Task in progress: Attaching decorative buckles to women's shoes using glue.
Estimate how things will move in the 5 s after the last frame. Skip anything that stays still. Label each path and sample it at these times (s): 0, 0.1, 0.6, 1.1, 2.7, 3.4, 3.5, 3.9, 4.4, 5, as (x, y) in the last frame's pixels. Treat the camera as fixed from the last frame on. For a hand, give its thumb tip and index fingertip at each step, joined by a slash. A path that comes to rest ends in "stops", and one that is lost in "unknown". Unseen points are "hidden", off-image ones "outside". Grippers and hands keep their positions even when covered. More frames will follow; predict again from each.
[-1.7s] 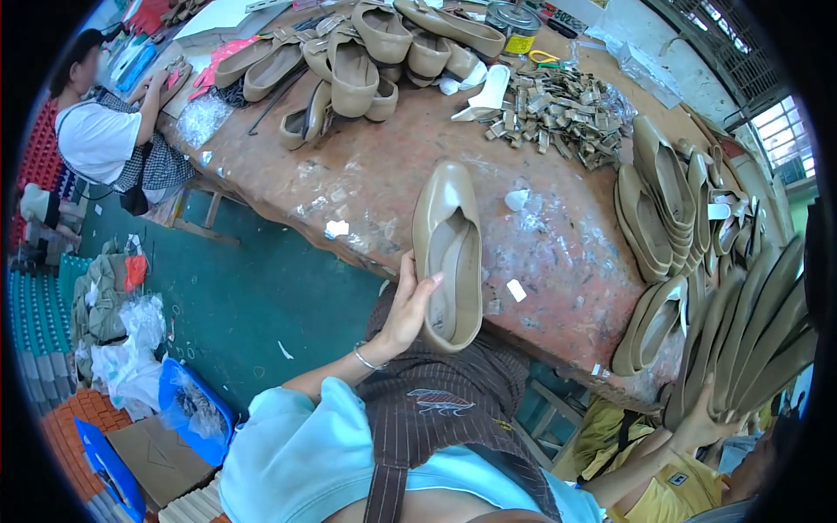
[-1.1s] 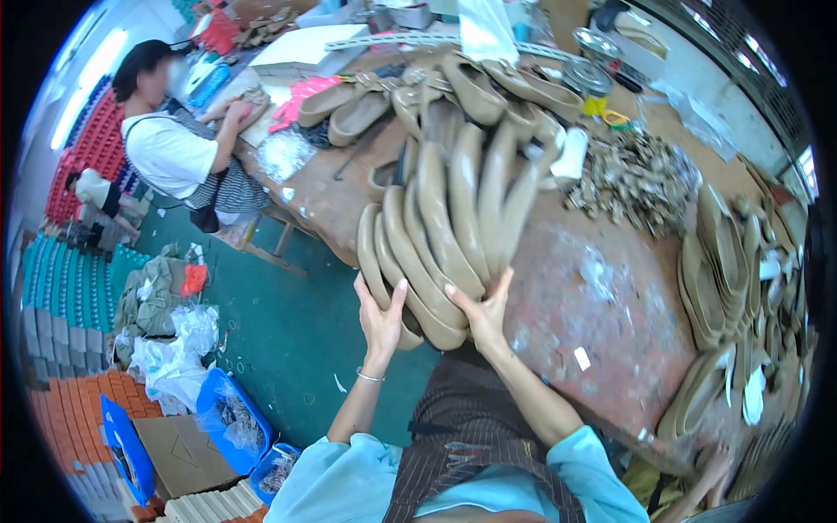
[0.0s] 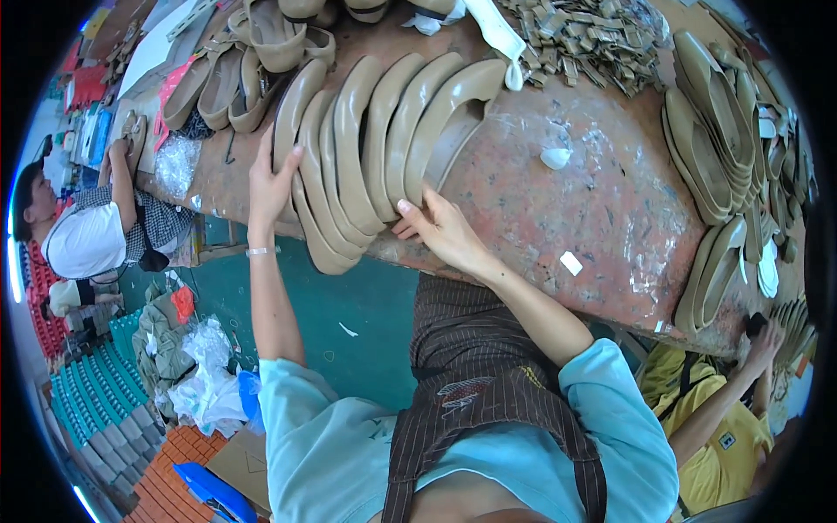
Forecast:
stack of nested beige shoes: (373, 150) (375, 150) (386, 175) stops
small white glue bottle: (556, 157) (556, 157) (556, 157) (636, 224) (607, 251) (564, 252) (564, 252) (562, 251) (565, 250) (597, 223)
beige flat shoe: (451, 128) (453, 130) (465, 137) (501, 141) (525, 274) (513, 283) stops
beige flat shoe: (412, 124) (412, 125) (425, 150) stops
beige flat shoe: (382, 131) (381, 130) (394, 153) stops
beige flat shoe: (349, 144) (348, 142) (364, 160) stops
left hand: (300, 149)/(279, 124) (298, 147)/(286, 125) (320, 134)/(291, 104) (482, 120)/(479, 92) (543, 259)/(544, 241) (543, 260)/(543, 248) (543, 259)/(543, 248) (544, 258)/(546, 247) (544, 258)/(547, 249) (544, 262)/(541, 254)
right hand: (403, 203)/(403, 194) (418, 228)/(422, 206) (545, 171)/(563, 147) (616, 223)/(625, 208) (599, 260)/(605, 245) (565, 260)/(569, 244) (565, 260)/(569, 244) (567, 258)/(567, 241) (570, 258)/(570, 243) (595, 231)/(598, 219)

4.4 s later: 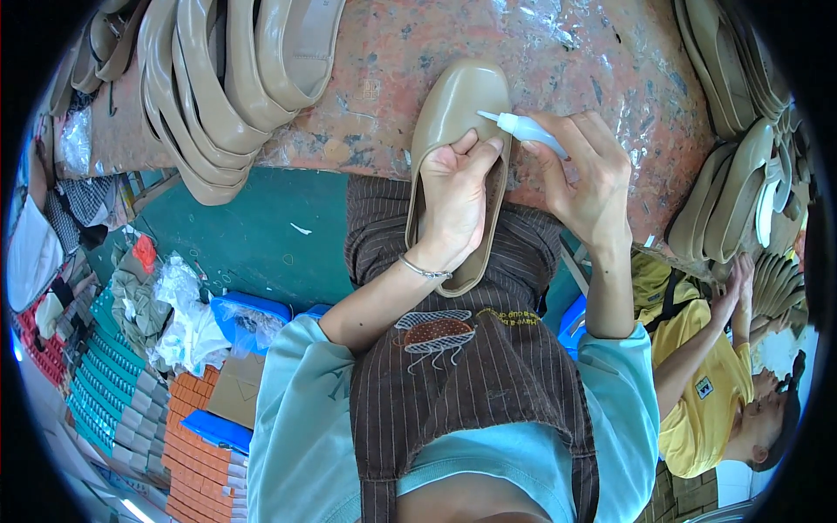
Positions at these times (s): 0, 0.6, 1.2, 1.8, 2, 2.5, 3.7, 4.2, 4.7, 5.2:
small white glue bottle: (526, 129) (581, 94) (549, 23) (549, 23) (549, 23) (549, 23) (549, 23) (549, 23) (549, 23) (595, 74)
beige flat shoe: (459, 170) (459, 169) (443, 178) (440, 172) (445, 173) (449, 171) (459, 173) (449, 177) hidden hidden
beige flat shoe: (298, 33) (298, 33) (298, 33) (298, 33) (298, 33) (298, 33) (298, 33) (298, 33) (298, 33) outside
beige rhinestone buckle: hidden hidden hidden hidden hidden (609, 118) (476, 112) (460, 118) hidden hidden
bunch of beige buckles: hidden hidden hidden outside (625, 10) stops
left hand: (496, 139)/(500, 126) (496, 144)/(490, 133) (477, 155)/(464, 155) (475, 147)/(461, 148) (473, 147)/(463, 144) (469, 144)/(461, 140) (471, 140)/(484, 121) (456, 114)/(471, 101) unknown
right hand: (535, 142)/(536, 120) (576, 107)/(581, 89) outside (633, 36)/(631, 3) (647, 91)/(654, 64) (615, 137)/(623, 129) (498, 132)/(502, 103) (519, 132)/(526, 91) (527, 43)/(563, 11) (571, 76)/(581, 57)

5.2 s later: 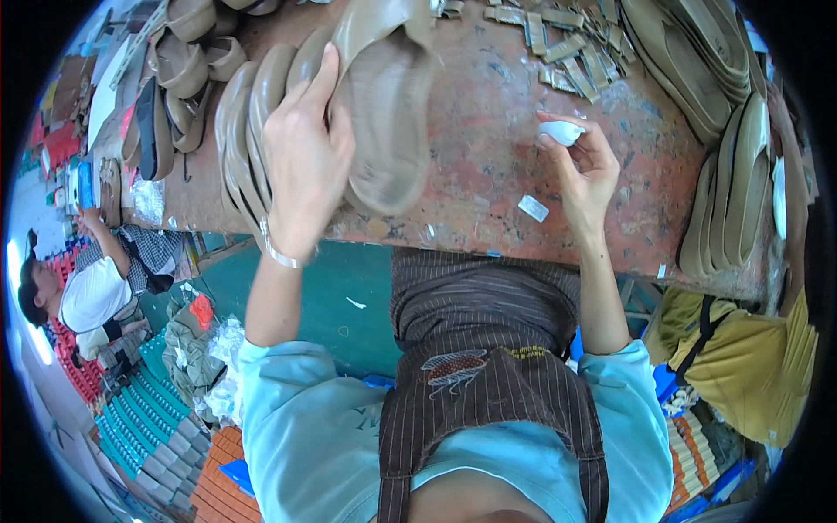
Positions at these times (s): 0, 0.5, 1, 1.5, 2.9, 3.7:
small white glue bottle: (560, 132) (557, 202) (538, 191) (530, 188) (544, 117) (527, 113)
beige flat shoe: (386, 98) (475, 232) stops
left hand: (336, 111)/(335, 62) (490, 274)/(481, 231) (507, 207)/(506, 178) (512, 214)/(507, 175) (506, 211)/(499, 190) (495, 205)/(492, 187)
right hand: (545, 139)/(550, 120) (549, 210)/(553, 190) (538, 202)/(544, 181) (537, 198)/(538, 180) (540, 130)/(547, 113) (599, 148)/(598, 142)

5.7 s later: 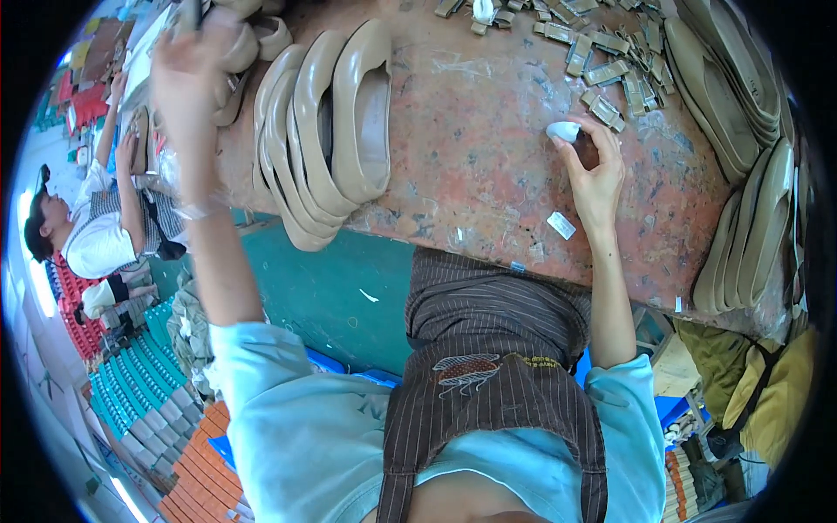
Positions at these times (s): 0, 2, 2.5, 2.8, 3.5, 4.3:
small white glue bottle: (564, 131) (554, 198) (560, 201) (586, 156) (566, 138) (566, 138)
beige flat shoe: (362, 111) (503, 233) stops
beige rhinestone buckle: (603, 109) (603, 109) (603, 109) (603, 109) (603, 109) (521, 182)
left hand: (216, 35)/(189, 35) (533, 217)/(534, 187) (529, 218)/(530, 189) (526, 219)/(520, 202) (519, 218)/(510, 202) (524, 213)/(528, 186)
right hand: (560, 143)/(574, 119) (558, 208)/(562, 190) (564, 209)/(568, 194) (578, 167)/(582, 147) (614, 127)/(617, 102) (538, 201)/(540, 172)

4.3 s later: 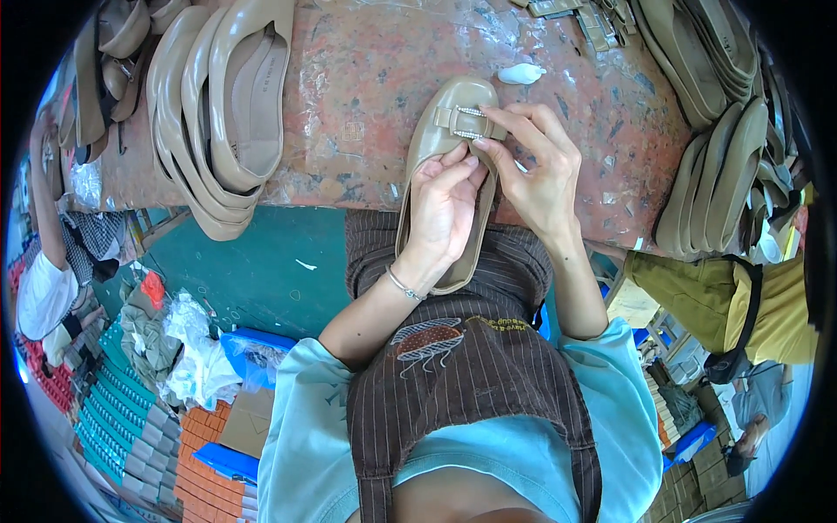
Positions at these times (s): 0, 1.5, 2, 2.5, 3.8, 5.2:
small white glue bottle: (521, 73) (558, 98) (533, 168) (518, 164) (511, 161) (522, 67)
beige flat shoe: (250, 92) (330, 77) (446, 198) stops
left hand: (472, 159)/(474, 127) (264, 109)/(267, 32) (465, 223)/(459, 181) (479, 184)/(479, 153) (474, 181)/(475, 152) (464, 176)/(464, 160)
right hand: (488, 144)/(490, 111) (540, 103)/(546, 86) (523, 180)/(536, 156) (509, 175)/(522, 155) (507, 172)/(520, 156) (592, 60)/(602, 63)

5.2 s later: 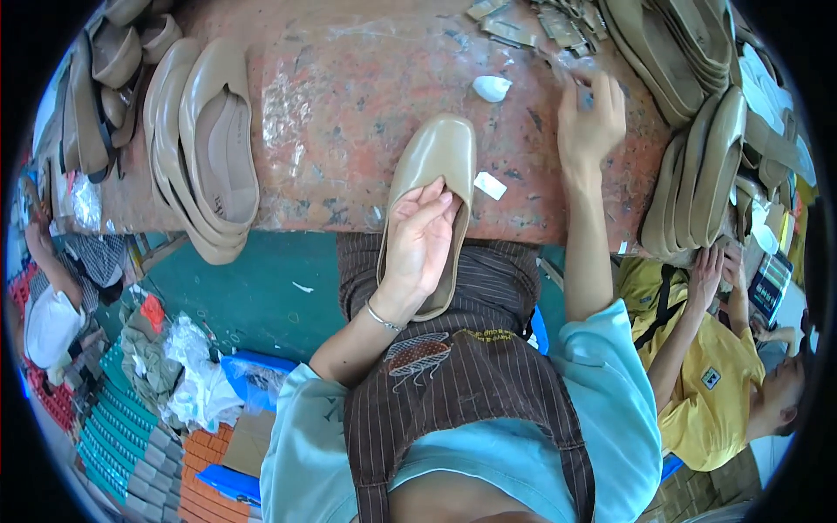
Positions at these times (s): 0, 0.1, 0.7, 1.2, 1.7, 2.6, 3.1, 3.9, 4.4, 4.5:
small white glue bottle: (492, 88) (492, 88) (492, 88) (492, 88) (492, 88) (491, 90) (530, 121) hidden hidden hidden
beige flat shoe: (426, 216) (425, 218) (427, 219) (424, 223) (421, 221) (83, 85) (83, 85) (83, 85) hidden hidden
beige rhinestone buckle: (572, 68) (542, 97) (531, 136) (451, 158) (442, 161) hidden hidden hidden hidden hidden
white and beige insoles: outside outside outside outside outside outside outside (501, 252) (525, 198) (527, 178)
left hand: (441, 197)/(440, 181) (439, 198)/(437, 184) (448, 194)/(445, 179) (454, 192)/(458, 173) (447, 166)/(454, 158) (197, 23)/(194, 3) outside (440, 214)/(441, 186) (465, 183)/(452, 165) (458, 163)/(439, 145)
right hand: (560, 71)/(571, 73) (550, 111)/(557, 110) (532, 155)/(540, 131) (470, 176)/(467, 147) (464, 183)/(461, 156) (482, 104)/(496, 87) (510, 130)/(517, 116) (441, 243)/(431, 196) (434, 214)/(430, 166) (442, 197)/(445, 157)

